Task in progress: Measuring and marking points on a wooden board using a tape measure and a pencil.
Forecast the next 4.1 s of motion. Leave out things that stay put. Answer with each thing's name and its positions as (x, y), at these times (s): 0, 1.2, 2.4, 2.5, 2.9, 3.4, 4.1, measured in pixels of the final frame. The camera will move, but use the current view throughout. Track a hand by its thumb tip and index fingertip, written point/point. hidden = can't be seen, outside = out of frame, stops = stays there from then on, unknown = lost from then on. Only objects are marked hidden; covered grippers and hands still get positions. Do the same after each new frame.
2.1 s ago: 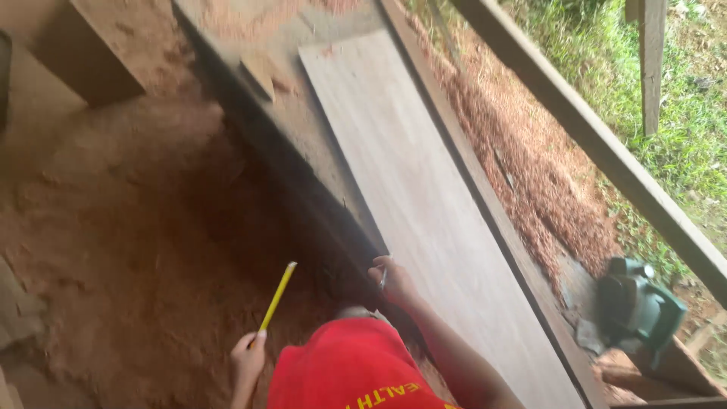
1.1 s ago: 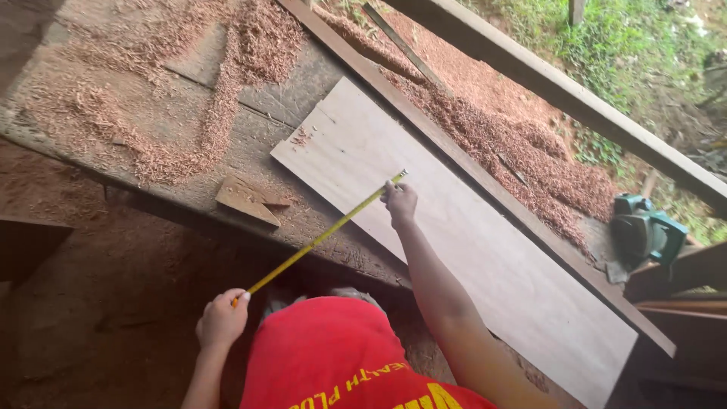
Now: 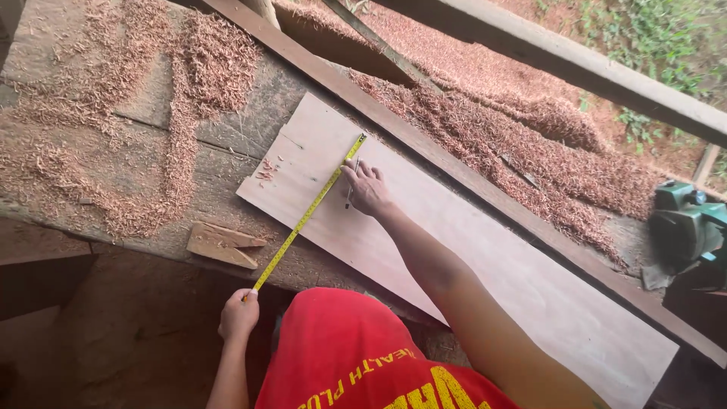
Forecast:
yellow tape measure: (303, 220) (303, 216) (322, 195) stops
pencil with black end: (351, 187) (353, 184) (356, 175) (357, 175) (379, 161) (361, 164) (362, 168)
left hand: (253, 291)/(250, 291) (255, 290)/(250, 292) (298, 231)/(295, 236) stops
right hand: (346, 191)/(343, 166) (347, 194)/(349, 169) (359, 173)/(347, 161) (359, 173)/(347, 160) (353, 157)/(347, 155) (345, 169)/(342, 167) (347, 174)/(343, 172)

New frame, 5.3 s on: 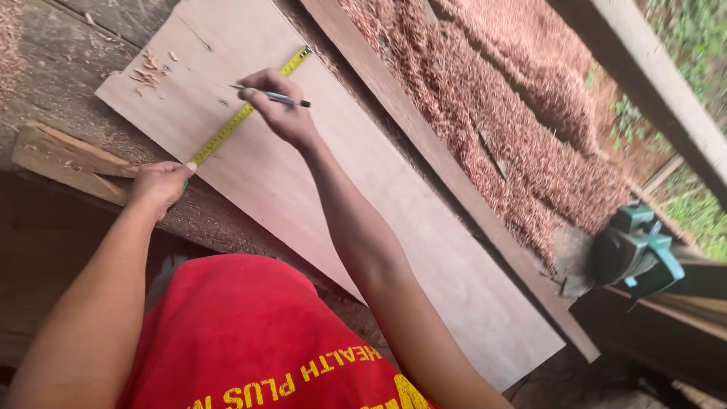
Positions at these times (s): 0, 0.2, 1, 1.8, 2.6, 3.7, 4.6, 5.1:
yellow tape measure: (225, 132) (215, 135) (237, 121) (236, 125) (236, 123) (234, 123) (201, 170) (201, 166)
pencil with black end: (274, 97) (251, 109) (291, 102) (299, 101) (298, 103) (294, 107) (311, 178) (248, 167)
left hand: (194, 165)/(191, 175) (192, 161)/(188, 173) (193, 163)/(193, 166) (195, 166)/(196, 169) (194, 166)/(196, 169) (191, 166)/(196, 170) (160, 215)/(160, 217) (153, 210)/(152, 214)
right hand: (248, 90)/(244, 85) (225, 105)/(223, 100) (264, 105)/(263, 99) (279, 108)/(276, 106) (275, 104)/(272, 102) (268, 106)/(267, 103) (302, 169)/(298, 153) (242, 171)/(228, 144)

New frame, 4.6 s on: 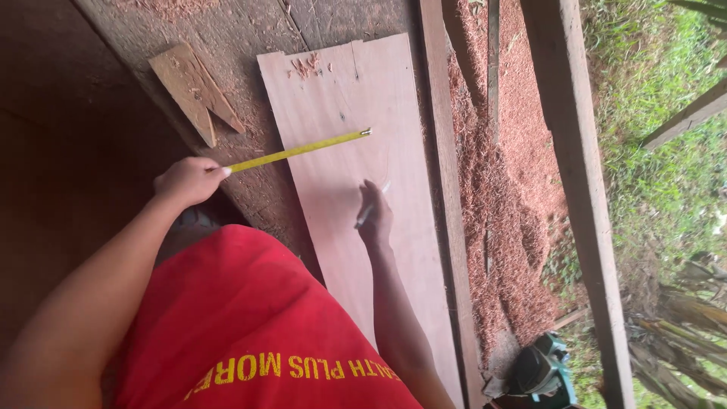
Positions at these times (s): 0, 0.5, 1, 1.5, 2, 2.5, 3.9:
yellow tape measure: (284, 155) (281, 151) (275, 146) (274, 147) (273, 147) (270, 144) (309, 143)
pencil with black end: (371, 206) (331, 173) (328, 171) (322, 170) stops
left hand: (230, 173)/(221, 173) (224, 165)/(214, 167) (216, 164)/(209, 170) (217, 169)/(209, 175) (216, 170)/(209, 178) (214, 169)/(208, 176) (282, 152)/(275, 151)
right hand: (368, 195)/(371, 183) (323, 174)/(329, 149) (324, 181)/(327, 152) (318, 175)/(321, 154) (316, 179)/(320, 157) (321, 177)/(321, 160) (322, 178)/(315, 151)

